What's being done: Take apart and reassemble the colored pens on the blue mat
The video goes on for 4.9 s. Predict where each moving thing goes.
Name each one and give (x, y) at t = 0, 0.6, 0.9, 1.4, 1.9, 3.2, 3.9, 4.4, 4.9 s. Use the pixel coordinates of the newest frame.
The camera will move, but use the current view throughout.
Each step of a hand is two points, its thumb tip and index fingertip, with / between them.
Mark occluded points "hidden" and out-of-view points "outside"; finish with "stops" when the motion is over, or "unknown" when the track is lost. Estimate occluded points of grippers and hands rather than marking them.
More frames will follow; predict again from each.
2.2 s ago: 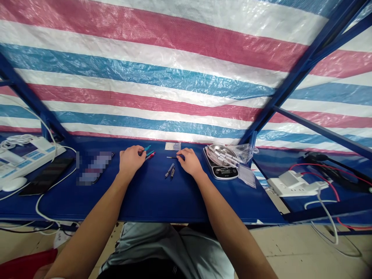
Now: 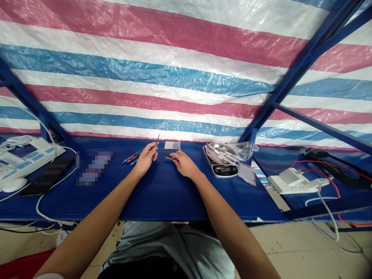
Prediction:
gray pen barrel: (155, 150) (157, 153) (160, 156) (161, 157) (162, 159) (159, 153) (142, 172) (142, 172) hidden
black pen top: (169, 159) (174, 154) (183, 144) (179, 146) (173, 158) (173, 152) (151, 162) (156, 161) hidden
black pen refill: (158, 138) (165, 147) (168, 152) (170, 154) hidden hidden hidden hidden hidden
blue pen barrel: (128, 160) (128, 160) (128, 160) (128, 160) (128, 160) (128, 160) (128, 160) (137, 152) (155, 163)
blue pen top: (140, 152) (140, 152) (140, 152) (140, 152) (140, 152) (140, 152) (140, 152) (149, 145) (172, 158)
left hand: (156, 147)/(159, 143) (162, 151)/(164, 153) (165, 155)/(168, 156) (166, 156)/(169, 159) (169, 160)/(170, 158) (164, 153)/(164, 150) (131, 157)/(134, 153) (147, 150)/(147, 147) (161, 163)/(164, 159)
right hand: (174, 160)/(168, 156) (177, 156)/(172, 151) (181, 146)/(182, 146) (176, 150)/(176, 148) (171, 154)/(174, 161) (175, 150)/(176, 155) (152, 155)/(155, 156) (168, 146)/(169, 147) (174, 151)/(178, 155)

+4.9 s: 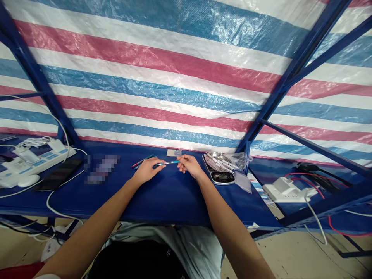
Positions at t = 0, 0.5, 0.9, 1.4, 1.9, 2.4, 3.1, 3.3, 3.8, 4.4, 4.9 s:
blue pen barrel: (162, 164) (161, 167) (161, 166) (162, 165) (160, 164) (162, 167) (165, 173) stops
blue pen top: (175, 162) (175, 165) (176, 164) (183, 161) hidden hidden (167, 176) stops
right hand: (177, 157)/(179, 161) (174, 162)/(176, 166) (172, 169)/(172, 161) (179, 160)/(180, 159) (185, 156)/(185, 157) (188, 157)/(189, 158) (171, 166)/(172, 166) (171, 166)/(170, 166) (172, 158)/(174, 162) (170, 167)/(172, 160) (172, 165)/(173, 164)

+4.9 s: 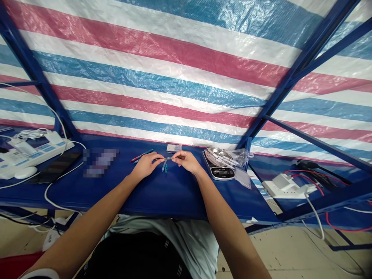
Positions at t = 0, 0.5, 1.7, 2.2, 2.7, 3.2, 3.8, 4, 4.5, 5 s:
gray pen barrel: (162, 160) (162, 160) (158, 159) (159, 162) (163, 166) stops
black pen top: (175, 158) (175, 159) hidden hidden hidden (172, 166) stops
red pen barrel: (138, 161) (138, 161) (138, 161) (138, 161) (138, 161) (148, 158) (160, 163) (160, 162) (158, 159) (154, 166)
red pen top: hidden hidden hidden hidden (154, 155) (154, 155) (173, 160) (173, 160) (175, 157) (163, 153)
left hand: (164, 159)/(165, 160) (164, 160)/(165, 160) (160, 161)/(160, 161) (163, 162)/(163, 160) (165, 163)/(167, 161) (152, 157)/(149, 158) (166, 163)/(167, 162) (165, 162)/(166, 161) (164, 161)/(163, 158) (163, 157)/(166, 160)
right hand: (172, 160)/(173, 159) (173, 154)/(175, 160) (185, 155)/(186, 155) (189, 156)/(189, 155) (172, 165)/(172, 161) (174, 160)/(174, 158) (169, 157)/(171, 161) (169, 160)/(170, 158) (170, 162)/(171, 155) (169, 156)/(166, 154)

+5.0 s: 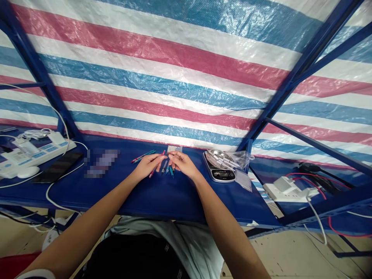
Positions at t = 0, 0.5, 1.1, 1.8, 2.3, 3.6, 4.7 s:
red pen top: (163, 154) (170, 161) (170, 162) hidden hidden (174, 169) (174, 169)
blue pen barrel: (138, 160) (138, 160) (138, 160) (138, 160) (138, 160) (161, 162) (159, 156)
blue pen top: (152, 153) (152, 153) (152, 153) (152, 153) (152, 153) (172, 161) hidden
left hand: (163, 158)/(166, 161) (164, 163)/(165, 163) (164, 164)/(166, 163) (162, 163)/(163, 159) (165, 162)/(166, 159) (166, 163)/(166, 162) (158, 156)/(159, 158)
right hand: (169, 157)/(167, 155) (170, 160)/(171, 159) (171, 160)/(172, 162) (190, 151)/(190, 152) (192, 157)/(190, 154) (171, 158)/(173, 162) (181, 155)/(182, 154)

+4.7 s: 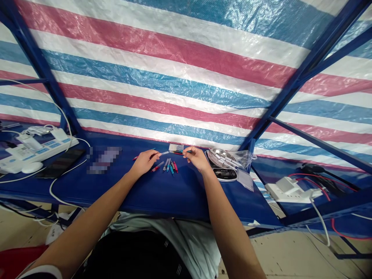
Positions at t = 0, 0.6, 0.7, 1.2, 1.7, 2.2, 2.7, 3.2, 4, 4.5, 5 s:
blue pen barrel: (160, 154) (157, 157) (157, 157) (159, 162) (163, 165) stops
red pen barrel: (136, 158) (136, 158) (136, 158) (136, 158) (142, 154) (161, 158) (160, 158) (158, 155) (157, 160) (158, 161) (160, 165)
teal pen top: (153, 149) (153, 149) (153, 149) (153, 149) (150, 151) (174, 156) (176, 157) hidden hidden hidden hidden
teal pen refill: hidden hidden hidden hidden hidden hidden hidden (179, 152) (187, 152) (179, 153) hidden
left hand: (160, 154)/(161, 156) (159, 157)/(157, 160) (159, 157)/(156, 160) (164, 161)/(161, 164) (145, 154)/(146, 150) (166, 161)/(167, 157) (164, 158)/(164, 158) (159, 155)/(160, 156) (158, 160)/(156, 161) (160, 162)/(160, 161) (157, 155)/(157, 153)
right hand: (183, 153)/(184, 153) (190, 154)/(189, 153) (191, 154)/(189, 153) (186, 160)/(188, 160) (176, 161)/(179, 162) (172, 155)/(174, 159) (175, 155)/(177, 156) (185, 150)/(185, 151) (192, 152)/(191, 152) (185, 162)/(187, 161) (177, 159)/(175, 160)

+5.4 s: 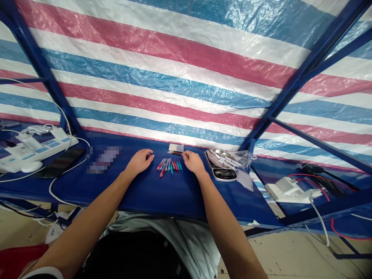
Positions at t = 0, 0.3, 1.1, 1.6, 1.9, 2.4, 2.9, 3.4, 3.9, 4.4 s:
red pen top: (176, 166) (176, 166) (176, 166) (176, 166) (176, 166) (176, 166) (176, 166) (176, 166) (176, 166) (174, 149)
red pen refill: hidden hidden (179, 154) (180, 153) (179, 152) (170, 155) (167, 155) (158, 144) (161, 144) (167, 152)
red pen barrel: (160, 165) (160, 165) (160, 165) (158, 161) (156, 158) stops
left hand: (154, 155)/(154, 153) (159, 157)/(160, 156) (161, 159)/(162, 159) (161, 163)/(162, 159) (158, 161)/(160, 158) (158, 156)/(158, 155) (164, 158)/(165, 156) (158, 149)/(158, 147) (161, 152)/(160, 150) (163, 157)/(166, 154)
right hand: (184, 156)/(181, 156) (185, 155)/(182, 155) (182, 155)/(181, 154) (181, 155)/(181, 155) (181, 153)/(181, 153) (175, 156)/(175, 155) (170, 155)/(172, 150) (178, 174)/(175, 163) (176, 174)/(173, 162) (178, 150)/(173, 148)

